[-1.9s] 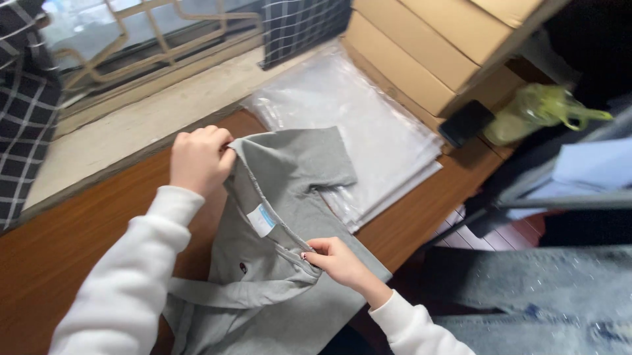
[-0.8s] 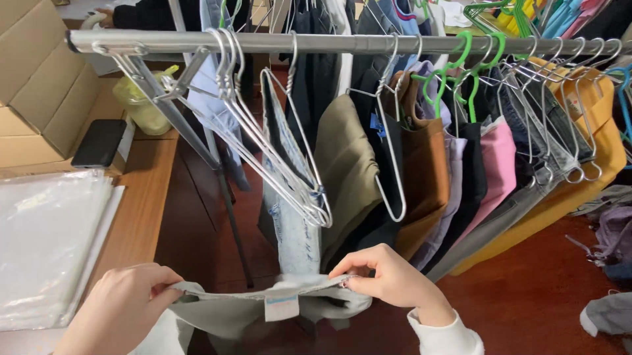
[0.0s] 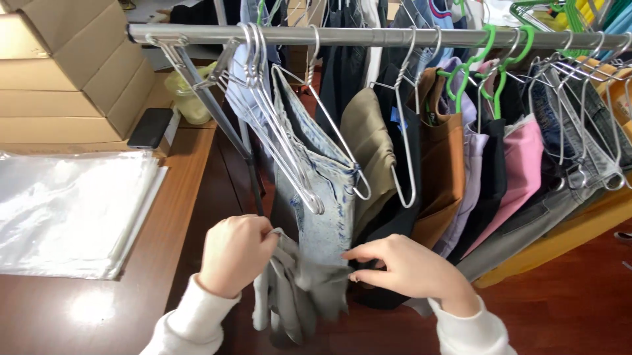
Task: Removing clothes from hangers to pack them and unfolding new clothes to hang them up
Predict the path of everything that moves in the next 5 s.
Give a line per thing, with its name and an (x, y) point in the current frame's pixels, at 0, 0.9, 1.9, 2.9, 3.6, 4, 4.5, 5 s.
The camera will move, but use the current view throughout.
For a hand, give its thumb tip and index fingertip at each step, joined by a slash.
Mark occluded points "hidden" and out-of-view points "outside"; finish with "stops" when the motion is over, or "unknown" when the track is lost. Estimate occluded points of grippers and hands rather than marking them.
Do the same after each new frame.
grey sweatshirt: (294, 286) (239, 286) (222, 280) (232, 318) (220, 283) (218, 293) (214, 306) (216, 301)
white wire hanger: hidden (277, 143) (362, 198) (319, 274) (276, 269) (243, 260) (230, 272) (197, 268)
left hand: (269, 235)/(261, 247) (228, 234)/(232, 237) (219, 224)/(222, 230) (249, 246)/(254, 241) (257, 279)/(258, 267) (227, 256)/(223, 260) (216, 265)/(207, 269) (180, 267)/(177, 272)
right hand: (352, 279)/(342, 259) (266, 111)/(269, 120) (402, 220)/(395, 227) (353, 281)/(346, 282) (304, 274)/(300, 278) (356, 232)/(339, 231) (273, 278)/(265, 261) (297, 268)/(295, 267)

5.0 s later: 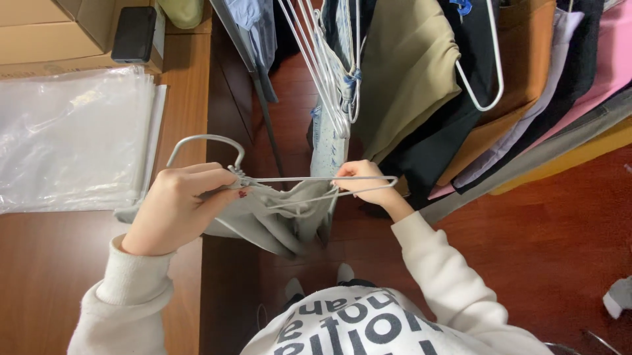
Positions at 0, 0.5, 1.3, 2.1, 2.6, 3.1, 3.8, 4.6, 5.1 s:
grey sweatshirt: (269, 219) (288, 206) (295, 216) (302, 209) (307, 217) (329, 219) (368, 217) (484, 266) (504, 209)
white wire hanger: (257, 187) (260, 175) (282, 180) (299, 178) (314, 186) (350, 181) (430, 191) (580, 222) (529, 65)
light blue jeans on a hanger: (334, 99) (334, 99) (334, 99) (334, 99) (334, 99) (334, 99) (334, 99) (342, 122) (345, 99)
left hand: (238, 187)/(237, 193) (241, 181)/(239, 186) (273, 191)/(272, 197) (292, 188)/(296, 188) (306, 194)/(309, 195) (275, 189)/(276, 187) (277, 186)/(272, 189) (394, 51)/(328, 70) (335, 52)/(334, 68)
right hand: (337, 184)/(335, 183) (387, 155)/(386, 156) (379, 161)/(379, 163) (374, 163)/(373, 166) (378, 192)/(369, 170) (401, 191)/(396, 188) (482, 206)/(477, 207) outside outside

